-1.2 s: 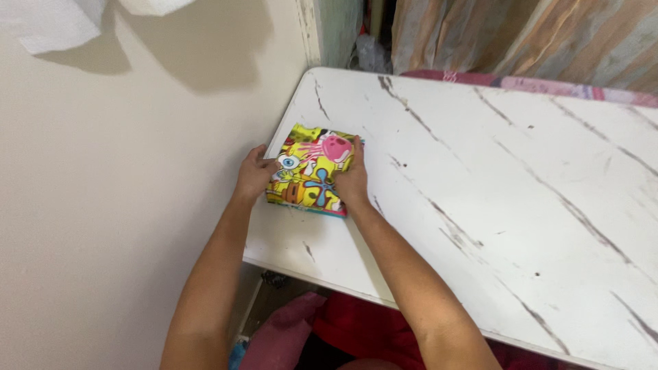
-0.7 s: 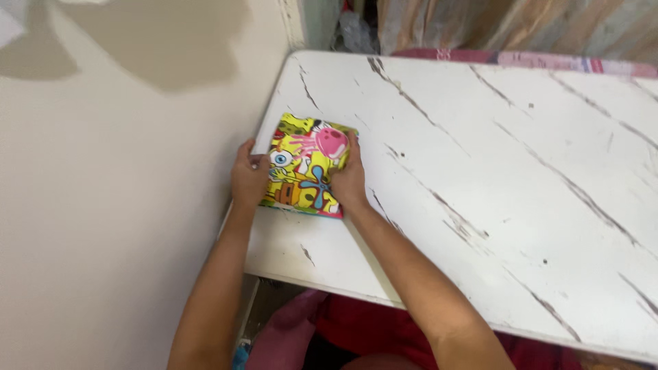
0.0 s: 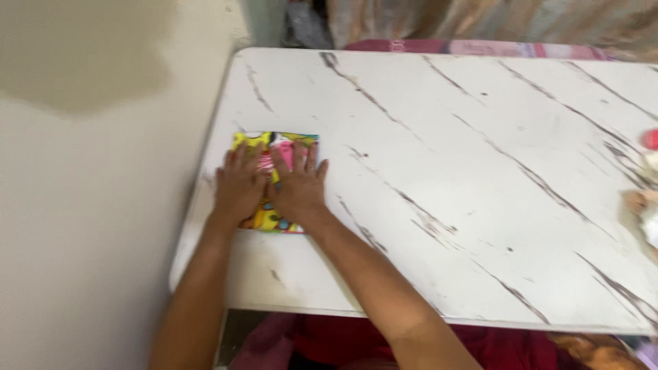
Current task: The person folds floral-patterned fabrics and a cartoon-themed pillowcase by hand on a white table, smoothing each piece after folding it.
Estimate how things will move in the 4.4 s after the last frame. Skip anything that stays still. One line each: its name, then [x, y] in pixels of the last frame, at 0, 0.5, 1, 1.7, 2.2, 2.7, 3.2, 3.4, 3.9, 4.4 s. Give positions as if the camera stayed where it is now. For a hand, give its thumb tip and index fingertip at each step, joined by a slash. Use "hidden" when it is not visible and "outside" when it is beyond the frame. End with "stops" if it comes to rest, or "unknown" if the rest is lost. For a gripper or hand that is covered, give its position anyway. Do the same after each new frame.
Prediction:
turquoise floral fabric: hidden outside outside outside outside [464, 186] [465, 189] [450, 163] [493, 180] [481, 231]
left hand: [264, 174]/[258, 147] [217, 197]/[203, 173] [390, 183]/[397, 170] outside [619, 249]/[639, 245] [489, 203]/[455, 181] [479, 184]/[470, 184] [584, 189]/[580, 182] [623, 321]/[632, 321] [502, 180]/[498, 189]
right hand: [267, 184]/[275, 149] [229, 217]/[237, 179] [586, 262]/[601, 247] outside outside [564, 188]/[563, 173] [543, 229]/[526, 214] [523, 201]/[521, 182] [498, 199]/[498, 180] [509, 237]/[501, 213]

